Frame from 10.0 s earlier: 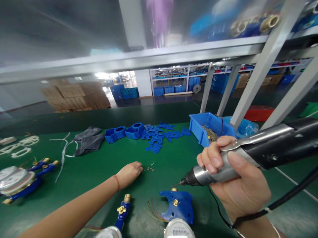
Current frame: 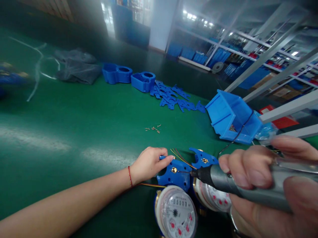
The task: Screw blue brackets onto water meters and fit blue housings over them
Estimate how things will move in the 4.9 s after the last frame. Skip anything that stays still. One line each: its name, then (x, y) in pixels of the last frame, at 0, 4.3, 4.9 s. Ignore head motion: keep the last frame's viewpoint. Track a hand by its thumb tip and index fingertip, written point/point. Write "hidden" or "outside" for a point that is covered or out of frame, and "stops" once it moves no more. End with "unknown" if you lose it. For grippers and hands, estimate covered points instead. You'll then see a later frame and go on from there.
water meter with white dial: (176, 212) (173, 205) (170, 202)
left hand: (173, 157)/(162, 166) (199, 227)/(206, 225) (197, 227)/(204, 226)

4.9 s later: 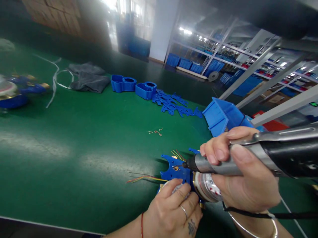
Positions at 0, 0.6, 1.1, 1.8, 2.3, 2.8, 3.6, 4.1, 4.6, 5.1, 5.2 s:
electric screwdriver: (261, 156) (246, 140) (250, 150) (316, 162) (224, 139) (200, 131) hidden hidden hidden (215, 145) (215, 145)
water meter with white dial: (173, 194) (172, 193) (172, 193) (176, 197) (169, 192) (157, 195) stops
blue plastic housing: (146, 91) (146, 91) (146, 91) (146, 91) (146, 91) (146, 91) (146, 90) (184, 163) (203, 179) (190, 124) (188, 124)
left hand: (197, 212)/(202, 211) (197, 214)/(203, 210) (197, 215)/(201, 211) (202, 217)/(203, 210) (192, 205)/(190, 202) (148, 167)/(158, 154) (129, 129)/(126, 112) (125, 126)/(122, 113) (218, 168)/(210, 161) (188, 112)/(200, 114) (187, 112)/(196, 113)
right hand: (235, 146)/(234, 139) (204, 133)/(212, 139) (205, 143)/(212, 142) unknown

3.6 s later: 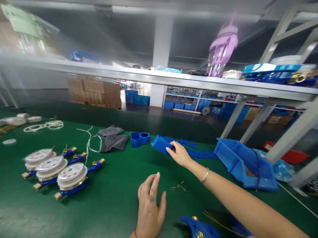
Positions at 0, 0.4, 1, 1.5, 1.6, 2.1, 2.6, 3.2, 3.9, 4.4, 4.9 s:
blue plastic housing: (163, 145) (233, 235) outside (217, 183) (215, 181) (206, 173) (212, 178) (222, 188) (237, 205) (251, 221) (255, 225)
left hand: (160, 192)/(158, 175) (164, 193)/(155, 177) (265, 237)/(254, 227) (213, 175)/(220, 171) (211, 173)/(217, 170) (204, 171)/(208, 169) (205, 170)/(212, 170) (214, 179)/(219, 180) (248, 206)/(231, 194) (263, 224)/(243, 210) (274, 234)/(246, 211)
right hand: (167, 147)/(169, 147) (261, 199)/(250, 202) (282, 202)/(266, 208) outside outside outside/(287, 236) outside outside outside outside outside

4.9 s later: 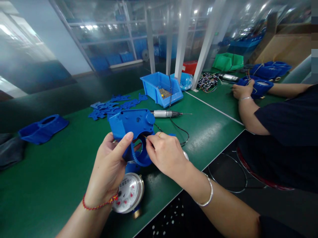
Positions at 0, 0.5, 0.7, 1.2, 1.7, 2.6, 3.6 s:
blue plastic housing: (134, 134) (134, 136) (134, 137) (146, 139) (159, 145) (156, 144) (170, 142)
left hand: (136, 133)/(131, 128) (137, 135)/(131, 131) (138, 135)/(131, 130) (152, 151)/(146, 137) (156, 158)/(153, 142) (140, 128)/(147, 119) (154, 134)/(151, 143)
right hand: (150, 141)/(149, 145) (149, 140)/(150, 143) (149, 139)/(150, 144) (157, 143)/(156, 149) (170, 129)/(162, 133) (175, 127)/(161, 127) (184, 118)/(175, 126)

